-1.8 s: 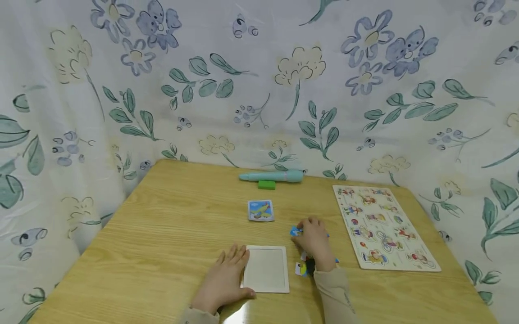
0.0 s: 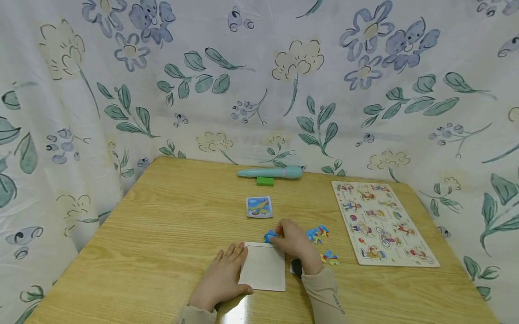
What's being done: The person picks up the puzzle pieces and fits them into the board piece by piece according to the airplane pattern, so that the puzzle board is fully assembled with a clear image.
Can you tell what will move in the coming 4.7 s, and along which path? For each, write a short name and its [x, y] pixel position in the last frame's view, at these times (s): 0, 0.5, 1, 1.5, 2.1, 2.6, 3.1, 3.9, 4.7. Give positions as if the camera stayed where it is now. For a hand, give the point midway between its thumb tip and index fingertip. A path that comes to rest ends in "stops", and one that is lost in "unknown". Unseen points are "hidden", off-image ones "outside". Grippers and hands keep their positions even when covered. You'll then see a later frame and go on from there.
blue sky corner puzzle piece: [270, 237] [259, 249] [252, 253] stops
blue sky edge puzzle piece: [310, 231] [310, 231] [310, 231] [310, 232] [309, 232] [274, 246] [262, 251] stops
right hand: [268, 237] [256, 244] [249, 246] [286, 233] [307, 230] [273, 243] [259, 249] [278, 237] [320, 232]

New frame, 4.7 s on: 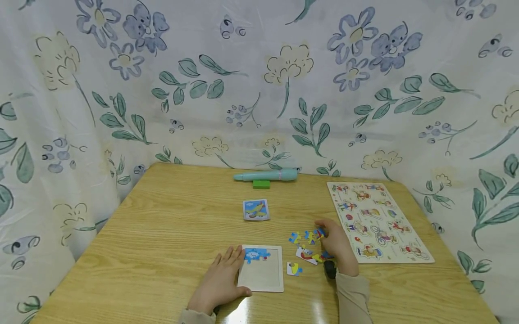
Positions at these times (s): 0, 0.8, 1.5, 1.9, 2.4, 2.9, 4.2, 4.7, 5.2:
red airplane tail puzzle piece: [319, 233] [311, 237] [273, 256] stops
yellow fuselage puzzle piece: [309, 237] [309, 237] [309, 237] [309, 237] [308, 236] [306, 235] [304, 236] [271, 260] [258, 266]
right hand: [316, 232] [308, 234] [269, 246] [267, 247] [282, 235] [303, 235] [303, 230] [269, 247] [259, 258]

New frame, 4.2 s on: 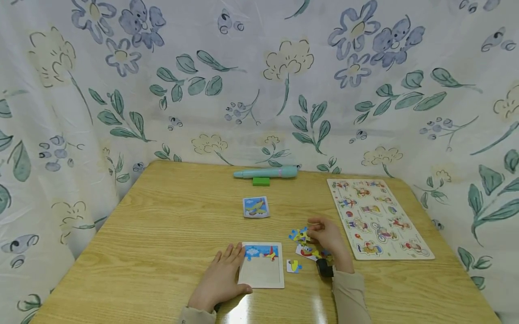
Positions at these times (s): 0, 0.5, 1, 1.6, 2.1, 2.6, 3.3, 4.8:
yellow fuselage puzzle piece: [304, 234] [271, 258] [258, 265] [260, 264] stops
right hand: [303, 227] [269, 245] [259, 256] [255, 257] [257, 256] [270, 240] [291, 237] [292, 235]

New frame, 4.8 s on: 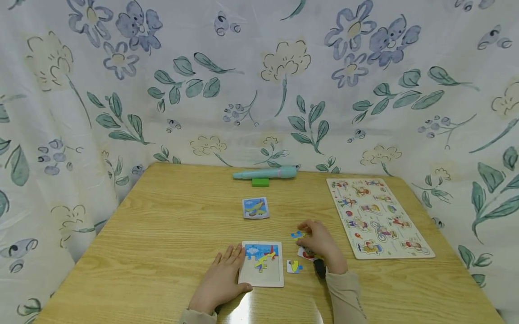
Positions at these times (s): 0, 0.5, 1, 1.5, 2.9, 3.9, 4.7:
blue and yellow cockpit puzzle piece: [297, 235] [297, 238] [281, 235] [252, 263] stops
yellow and red wing puzzle piece: [316, 256] [316, 256] [316, 256] [316, 256] [314, 258] [312, 256] [277, 260]
right hand: [292, 235] [294, 238] [279, 233] [254, 259] [305, 253] [305, 257] [267, 261]

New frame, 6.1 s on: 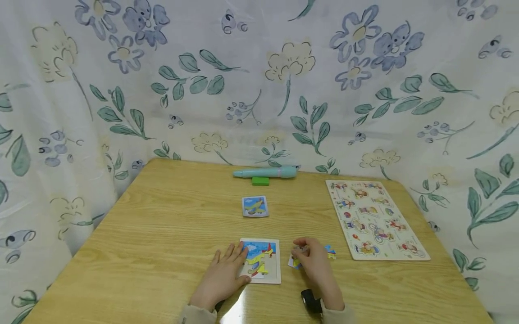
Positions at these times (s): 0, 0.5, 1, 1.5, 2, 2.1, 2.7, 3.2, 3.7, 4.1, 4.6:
smiling airplane nose puzzle piece: [298, 252] [298, 253] [298, 254] [270, 258] [248, 272] [246, 271] [246, 271] [251, 270] stops
right hand: [287, 248] [295, 254] [294, 252] [267, 254] [243, 269] [242, 271] [241, 274] [251, 263] [325, 240] [325, 251] [325, 250]

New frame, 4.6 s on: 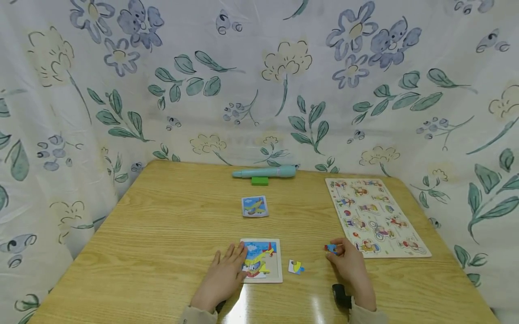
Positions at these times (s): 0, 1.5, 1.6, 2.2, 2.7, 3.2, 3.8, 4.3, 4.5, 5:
blue puzzle piece with red and yellow tabs: [332, 248] [271, 258] stops
white and yellow wheel puzzle piece: [296, 266] hidden hidden [298, 263] [308, 260] [309, 257] [289, 254] [272, 270] stops
right hand: [325, 249] [267, 255] [267, 254] [285, 246] [304, 252] [302, 256] [287, 248] [266, 261] [265, 263] [264, 259]

